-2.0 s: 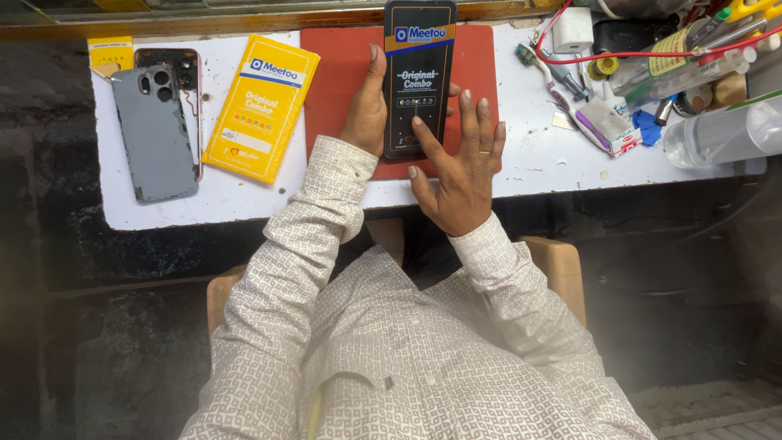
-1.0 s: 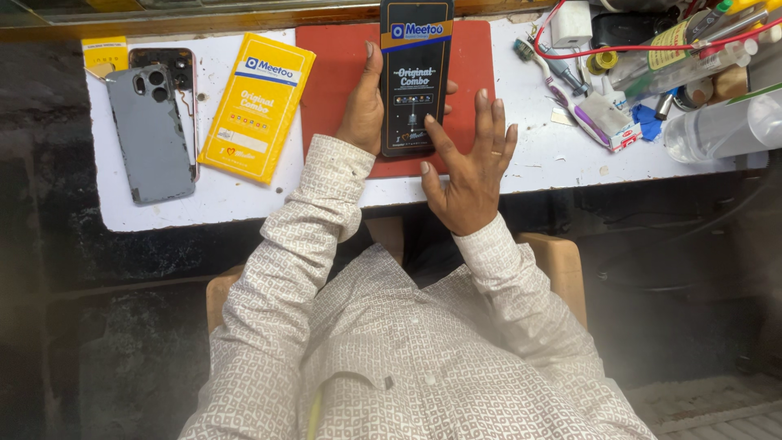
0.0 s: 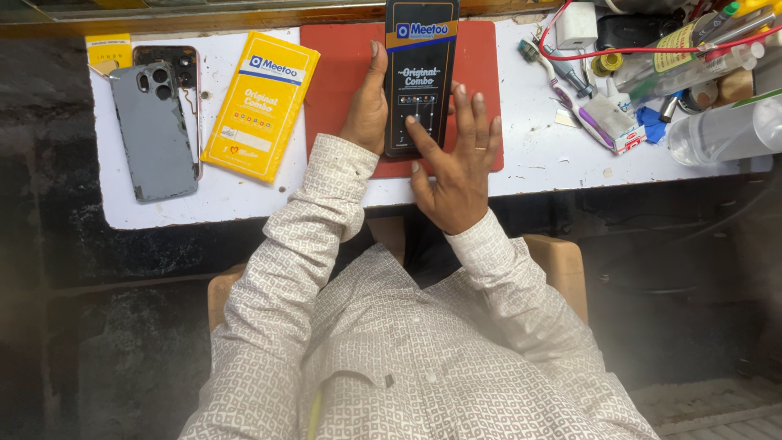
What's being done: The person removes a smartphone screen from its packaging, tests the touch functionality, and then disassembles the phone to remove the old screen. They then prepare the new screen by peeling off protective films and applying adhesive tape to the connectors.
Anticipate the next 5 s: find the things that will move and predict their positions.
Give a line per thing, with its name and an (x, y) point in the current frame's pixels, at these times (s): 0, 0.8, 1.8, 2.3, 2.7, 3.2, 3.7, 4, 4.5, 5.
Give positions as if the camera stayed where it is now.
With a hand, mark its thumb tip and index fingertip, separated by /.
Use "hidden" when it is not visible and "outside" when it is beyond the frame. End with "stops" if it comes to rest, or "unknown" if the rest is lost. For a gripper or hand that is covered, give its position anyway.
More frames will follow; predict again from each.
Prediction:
smartphone chassis with circuit boards: (419, 76) (420, 76) (418, 76) (417, 76) (417, 76) (418, 76) (417, 77) (416, 77) (405, 65) (412, 86)
silver phone battery: hidden hidden hidden hidden hidden hidden hidden hidden (411, 78) (418, 105)
left hand: (370, 43)/(436, 53) (372, 43)/(428, 50) (368, 48)/(440, 58) (366, 46)/(439, 56) (367, 45)/(440, 53) (367, 44)/(441, 54) (366, 42)/(441, 54) (365, 44)/(432, 50) (427, 108)/(428, 51) (417, 91)/(434, 70)
right hand: (420, 162)/(408, 121) (414, 157)/(400, 117) (475, 157)/(499, 116) (451, 173)/(462, 138) (423, 183)/(418, 152) (435, 174)/(454, 127) (438, 150)/(464, 105) (423, 123)/(434, 93) (415, 124)/(427, 97) (445, 88)/(442, 75)

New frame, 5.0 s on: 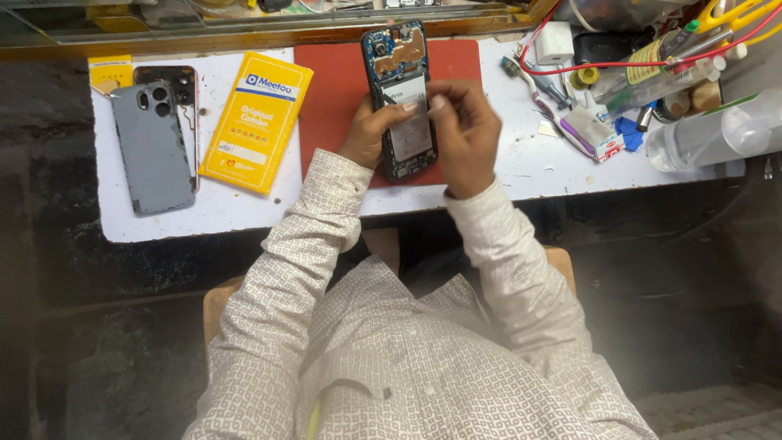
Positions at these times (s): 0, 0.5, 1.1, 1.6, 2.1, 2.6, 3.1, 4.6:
smartphone chassis with circuit boards: (402, 100) (407, 104) (408, 106) (401, 101) (398, 88) (444, 78) (427, 75) (382, 82)
replacement screen with yellow backing: hidden hidden hidden hidden hidden (444, 78) (428, 69) hidden
silver phone battery: (408, 119) (409, 122) (410, 126) (406, 121) (402, 104) hidden hidden (287, 115)
left hand: (407, 105)/(423, 85) (406, 113)/(420, 91) (409, 120)/(426, 93) (402, 104)/(422, 88) (370, 63)/(420, 78) (473, 86)/(411, 55) (450, 75)/(421, 74) (330, 62)/(389, 43)
right hand: (433, 101)/(430, 89) (442, 75)/(430, 68) (447, 72)/(437, 71) (450, 82)/(444, 74) (413, 127)/(423, 86) (454, 124)/(421, 106) (431, 124)/(414, 102) (314, 115)/(309, 91)

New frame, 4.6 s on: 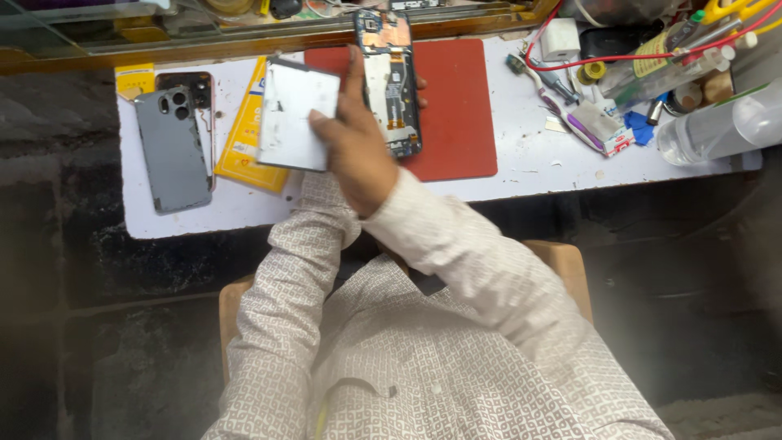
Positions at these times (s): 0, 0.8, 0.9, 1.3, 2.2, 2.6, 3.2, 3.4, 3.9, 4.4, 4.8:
smartphone chassis with circuit boards: (390, 83) (392, 86) (392, 86) (391, 86) (403, 97) (402, 97) (389, 89) (389, 90) (381, 86) (377, 87) (371, 85)
silver phone battery: (298, 116) (264, 116) stops
left hand: (339, 64)/(396, 45) (347, 50)/(411, 58) (346, 50)/(410, 57) (348, 54)/(410, 63) (360, 67)/(423, 72) (357, 66)/(424, 72) (341, 58)/(409, 58) (340, 59)/(408, 58) (325, 70)/(401, 52) (321, 71)/(397, 51) (314, 71)/(393, 49)
right hand: (324, 116)/(320, 93) (266, 111)/(280, 88) (264, 119)/(276, 93) (387, 121)/(386, 102) (437, 60)/(426, 60) (441, 57)/(430, 63) (433, 144)/(432, 135) (431, 144)/(430, 136) (440, 142)/(431, 136) (434, 140)/(426, 130) (434, 139)/(426, 131)

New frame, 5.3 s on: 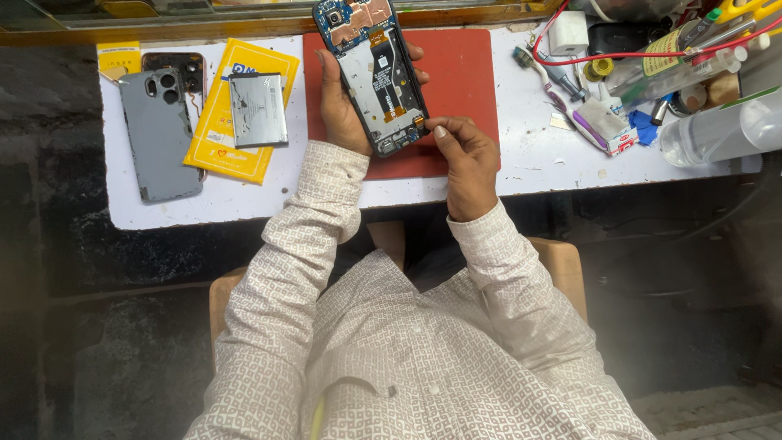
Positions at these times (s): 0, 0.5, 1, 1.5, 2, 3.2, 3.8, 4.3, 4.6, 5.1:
smartphone chassis with circuit boards: (373, 76) (373, 75) (383, 71) (391, 70) (389, 71) (396, 73) stops
replacement screen with yellow backing: hidden hidden hidden (363, 73) (351, 45) (352, 39) (350, 35) (359, 38) (360, 38) (354, 36)
left hand: (314, 56)/(396, 38) (315, 54)/(397, 38) (332, 51)/(399, 35) (347, 55)/(408, 43) (345, 54)/(407, 44) (339, 56)/(408, 42) (340, 52)/(409, 43) (352, 56)/(414, 55) (354, 58)/(414, 58) (346, 55)/(411, 49)
right hand: (437, 131)/(428, 125) (440, 129)/(430, 125) (389, 151)/(443, 94) (379, 145)/(449, 81) (376, 147)/(452, 83) (380, 148)/(452, 90) (412, 103)/(440, 50) (437, 75)/(425, 43) (431, 77)/(439, 64) (430, 86)/(443, 68)

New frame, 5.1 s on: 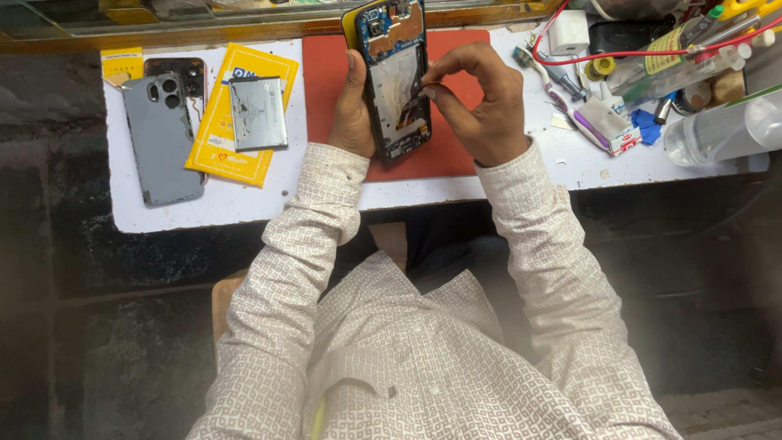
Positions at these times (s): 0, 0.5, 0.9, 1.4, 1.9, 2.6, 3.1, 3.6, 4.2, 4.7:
smartphone chassis with circuit boards: (396, 78) (386, 76) (385, 74) (390, 74) (401, 77) (412, 85) (427, 87) (486, 82) (507, 80) (465, 97)
replacement screen with yellow backing: (353, 39) (338, 37) (335, 37) (348, 61) (351, 69) (346, 67) (343, 67) (349, 68) (359, 73) (389, 77)
left hand: (346, 58)/(411, 51) (331, 54)/(402, 40) (330, 58)/(398, 40) (332, 58)/(394, 38) (321, 57)/(375, 27) (305, 55)/(348, 13) (300, 50)/(346, 12) (295, 52)/(355, 26) (303, 42)/(371, 16) (332, 33)/(418, 31)
right hand: (429, 88)/(442, 70) (437, 121)/(469, 75) (373, 164)/(449, 88) (379, 159)/(466, 96) (388, 166)/(477, 104) (396, 175)/(479, 120) (403, 174)/(495, 122) (440, 170)/(552, 121) (475, 158)/(571, 112) (440, 156)/(521, 111)

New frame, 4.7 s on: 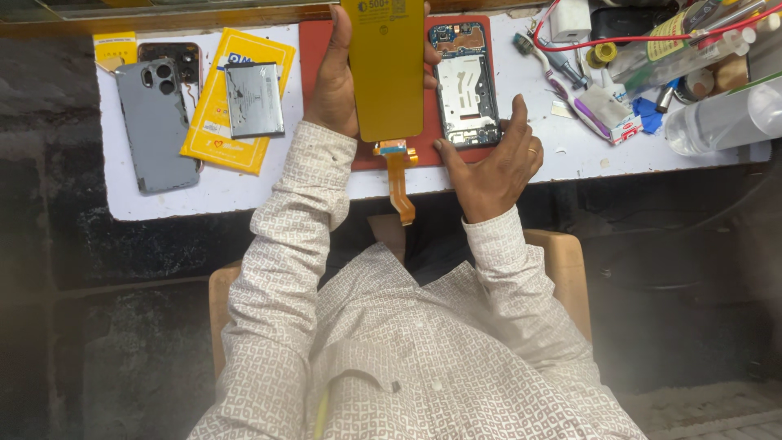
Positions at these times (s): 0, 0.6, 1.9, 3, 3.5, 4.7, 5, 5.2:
left hand: (329, 17)/(417, 16) (343, 26)/(415, 24) (340, 27)/(408, 27) stops
right hand: (439, 146)/(521, 100) (453, 138)/(510, 108) (461, 140)/(500, 118) (463, 140)/(496, 122) (462, 141)/(496, 123) (463, 140)/(496, 119) (448, 77)/(465, 52) (415, 5)/outside

